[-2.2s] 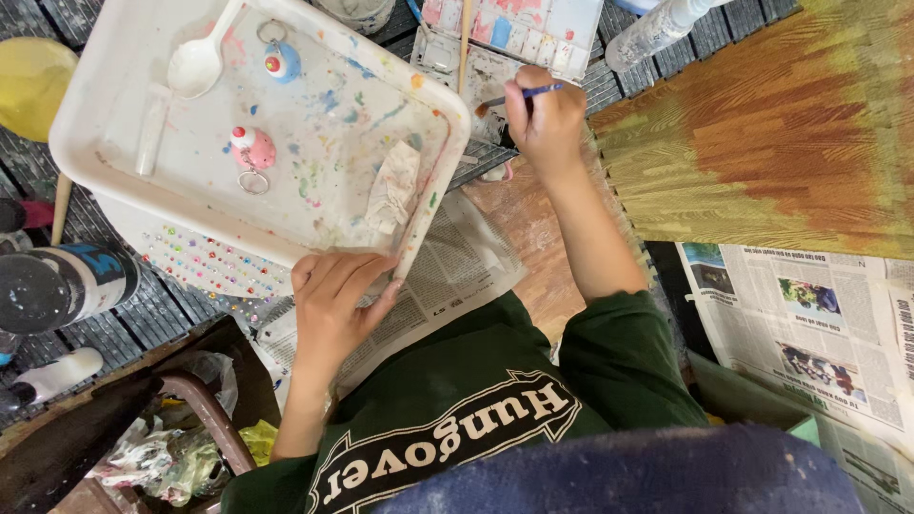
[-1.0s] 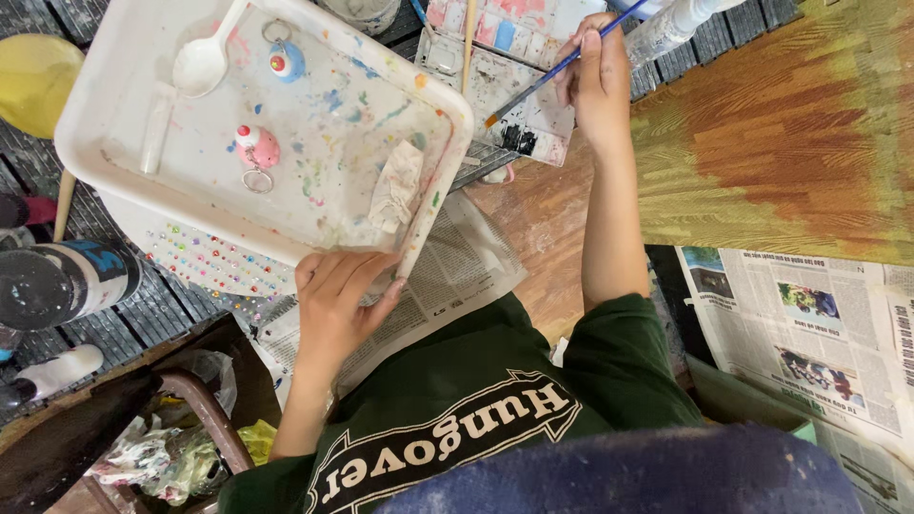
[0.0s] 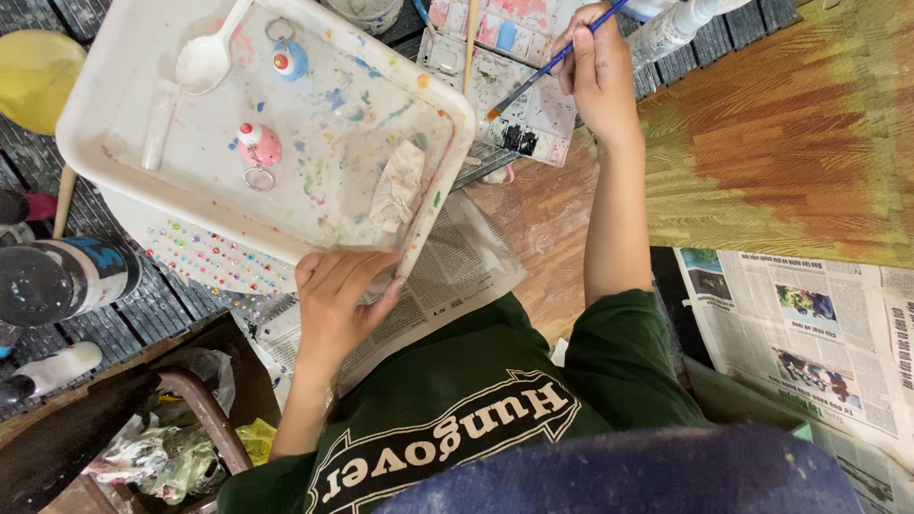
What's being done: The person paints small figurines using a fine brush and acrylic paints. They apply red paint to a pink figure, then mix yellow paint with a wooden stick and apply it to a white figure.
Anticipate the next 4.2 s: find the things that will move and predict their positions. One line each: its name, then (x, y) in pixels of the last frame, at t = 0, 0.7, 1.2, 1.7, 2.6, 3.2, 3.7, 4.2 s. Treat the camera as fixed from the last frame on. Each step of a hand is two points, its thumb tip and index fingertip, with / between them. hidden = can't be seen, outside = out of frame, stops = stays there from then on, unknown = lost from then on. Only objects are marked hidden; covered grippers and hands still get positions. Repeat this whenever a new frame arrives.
blue paintbrush: (557, 59) outside hidden hidden hidden hidden hidden hidden
white paint-stained plastic tray: (269, 134) (280, 159) (280, 159) (280, 159) (278, 155) (233, 140) (231, 159) (239, 169)
pink cupcake keychain: (258, 146) (258, 146) (258, 146) (258, 146) (247, 157) (232, 180) (226, 182) (214, 169)
left hand: (400, 279)/(391, 256) (235, 300)/(223, 299) (179, 346)/(159, 350) (163, 340)/(142, 342) (196, 216)/(187, 208) (237, 243)/(218, 224) (192, 243)/(172, 228) (190, 238)/(173, 227)
right hand: (583, 25)/(573, 34) outside unknown

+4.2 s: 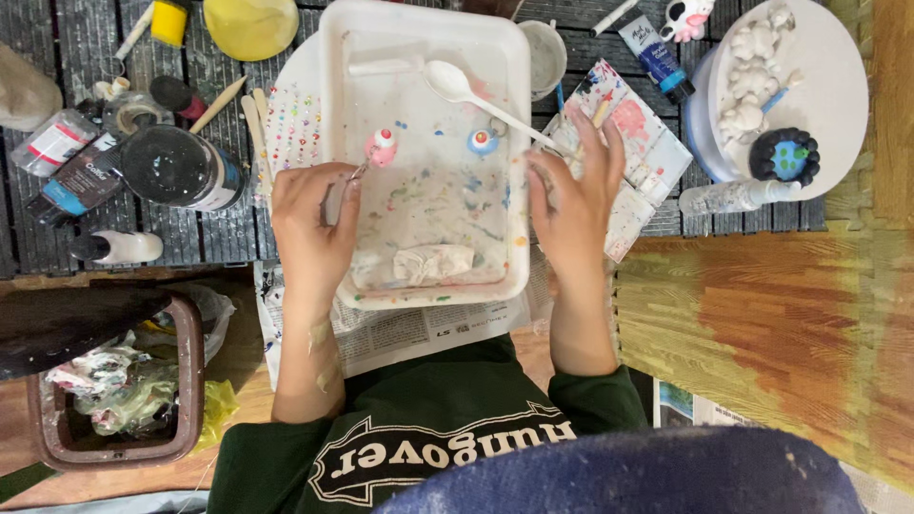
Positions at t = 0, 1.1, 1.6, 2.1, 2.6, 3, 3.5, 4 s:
pink cupcake keychain: (381, 148) (380, 150) (382, 149) (381, 146) (379, 147) (378, 146) (371, 149) (358, 157)
blue cupcake keychain: (483, 140) (481, 143) (481, 146) (481, 149) (481, 148) (484, 151) (481, 151) (457, 214)
left hand: (354, 189)/(351, 175) (351, 191)/(351, 176) (366, 200)/(359, 184) (365, 195)/(364, 174) (356, 185)/(348, 171) (333, 155)/(329, 146) (327, 121)/(321, 112) (331, 133)/(318, 115)
right hand: (533, 174)/(532, 161) (513, 132)/(516, 126) (515, 127)/(519, 117) (520, 133)/(526, 125) (522, 130)/(530, 121) (518, 124)/(524, 114) (504, 132)/(508, 116) (516, 156)/(520, 150)

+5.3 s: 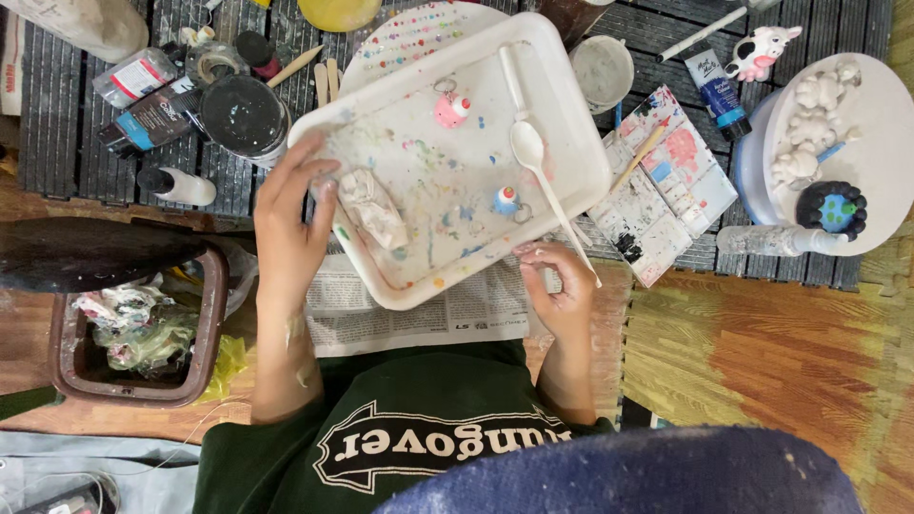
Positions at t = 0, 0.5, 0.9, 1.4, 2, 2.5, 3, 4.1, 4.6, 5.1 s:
white paint-stained plastic tray: (450, 160) (450, 160) (474, 155) (486, 145) (485, 143) (484, 144) (492, 144) stops
pink cupcake keychain: (451, 110) (451, 110) (451, 110) (451, 110) (451, 131) (454, 132) (455, 122) (441, 115) (458, 118) (455, 118)
blue cupcake keychain: (506, 201) (506, 201) (506, 201) (506, 201) (506, 201) (506, 201) (540, 132) stops
left hand: (331, 186)/(332, 166) (326, 179)/(333, 167) (333, 200)/(330, 193) (392, 172)/(394, 137) (409, 131)/(403, 121) (415, 136)/(411, 124) (439, 109)/(440, 95) (426, 95)/(424, 80) (443, 105)/(442, 88) (439, 122)/(437, 105)
right hand: (523, 263)/(527, 256) (521, 263)/(525, 254) (551, 250)/(556, 244) (565, 229)/(568, 219) (583, 206)/(581, 197) (580, 206)/(579, 199) (566, 153)/(568, 122) (589, 119)/(594, 112) (577, 112)/(583, 106) (578, 129)/(583, 119)

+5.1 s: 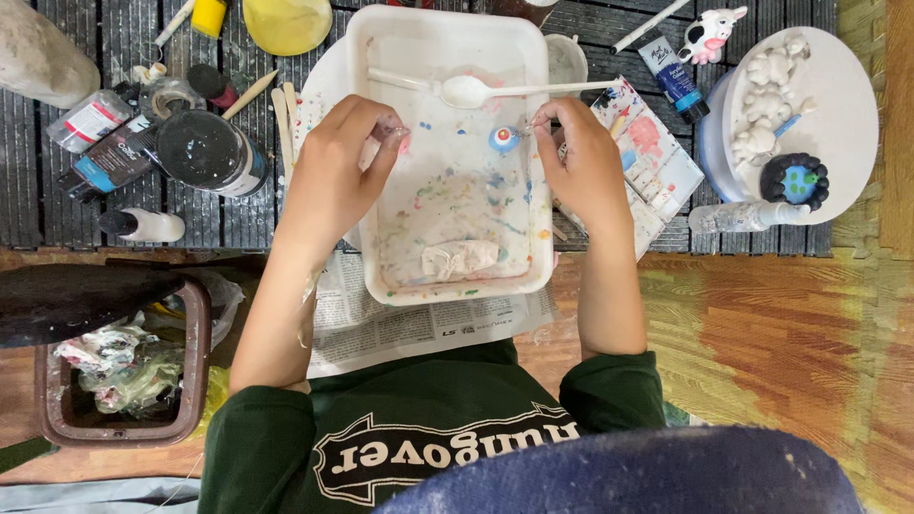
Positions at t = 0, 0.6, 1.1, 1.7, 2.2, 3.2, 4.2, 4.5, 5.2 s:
blue cupcake keychain: (503, 138) (506, 141) (506, 143) (504, 139) (495, 141) (488, 151) (482, 145) (459, 139) (440, 139)
left hand: (395, 140)/(391, 124) (386, 165)/(380, 152) (382, 163)/(376, 151) stops
right hand: (538, 130)/(541, 121) (511, 164)/(529, 91) (510, 163)/(530, 90) (508, 159)/(533, 84) (499, 165)/(526, 92) (506, 179)/(519, 115) (488, 168)/(501, 96) (467, 160)/(480, 89) (447, 165)/(459, 90)

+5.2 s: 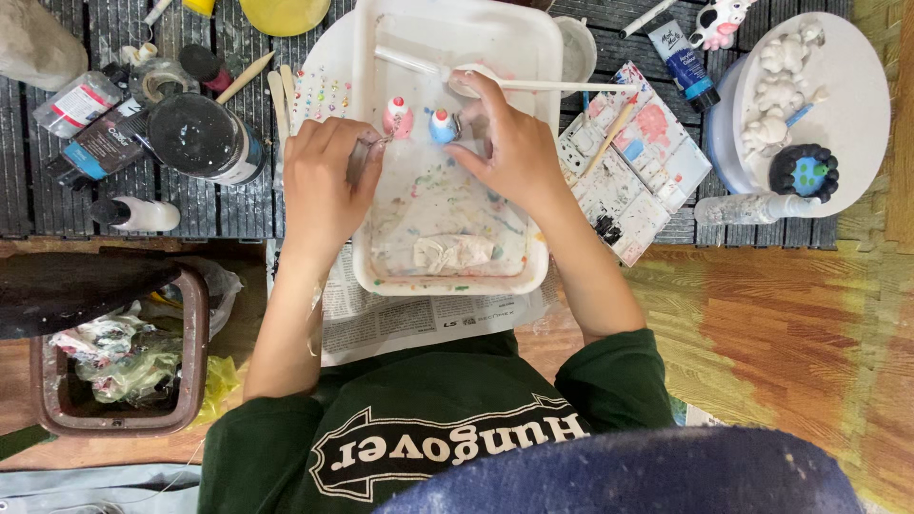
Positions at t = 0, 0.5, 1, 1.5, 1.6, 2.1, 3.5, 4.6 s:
white paint-stained plastic tray: (454, 146) (454, 146) (451, 155) (426, 149) (424, 149) (417, 156) (432, 155) (440, 145)
pink cupcake keychain: (398, 119) (399, 118) (460, 93) stops
blue cupcake keychain: (443, 127) (443, 126) (448, 129) (448, 129) (446, 129) (451, 136) hidden (458, 139)
left hand: (378, 148)/(371, 138) (379, 147)/(373, 139) (381, 140)/(379, 116) (436, 226)/(436, 173) (440, 221)/(436, 165) (414, 175)/(409, 145) (456, 139)/(452, 130) (370, 259)/(367, 232)
right hand: (450, 154)/(464, 75) (461, 151)/(463, 114) (455, 195)/(459, 177) (621, 232)/(655, 222) (593, 233)/(622, 210) (589, 215)/(592, 207) (583, 205)/(631, 175) (553, 220)/(572, 197)

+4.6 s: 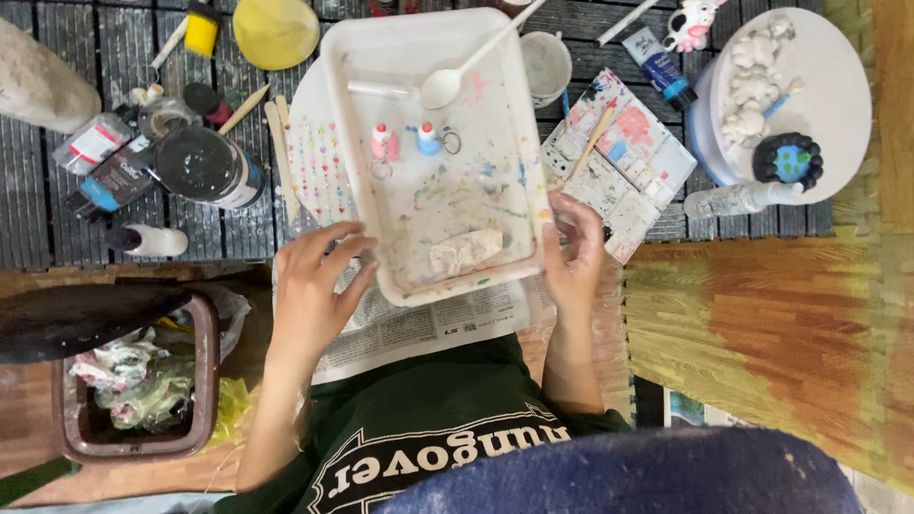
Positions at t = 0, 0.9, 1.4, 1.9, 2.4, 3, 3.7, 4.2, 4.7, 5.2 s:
white paint-stained plastic tray: (436, 157) (422, 157) (412, 158) (421, 162) (421, 171) (429, 171) stops
white plastic spoon: (477, 56) (575, 197) (547, 160) (555, 189) stops
small translucent white tube: (378, 89) (378, 89) (378, 89) (378, 89) (401, 155) (425, 229) hidden hidden hidden hidden
left hand: (372, 266)/(367, 241) (384, 288)/(382, 261) (373, 283)/(371, 258) (369, 281)/(365, 257) (348, 281)/(340, 258) (409, 249)/(408, 227) (253, 78)/(214, 70) (352, 76)/(328, 54) (626, 159)/(624, 135) (624, 155)/(621, 136)
right hand: (548, 223)/(565, 200) (633, 207)/(612, 209) (563, 211)/(566, 200) (540, 170)/(534, 149) (523, 146)/(514, 127) (432, 233)/(438, 206) (543, 163)/(539, 126) (807, 162)/(798, 146) (730, 120)/(752, 104) (741, 114)/(758, 109)

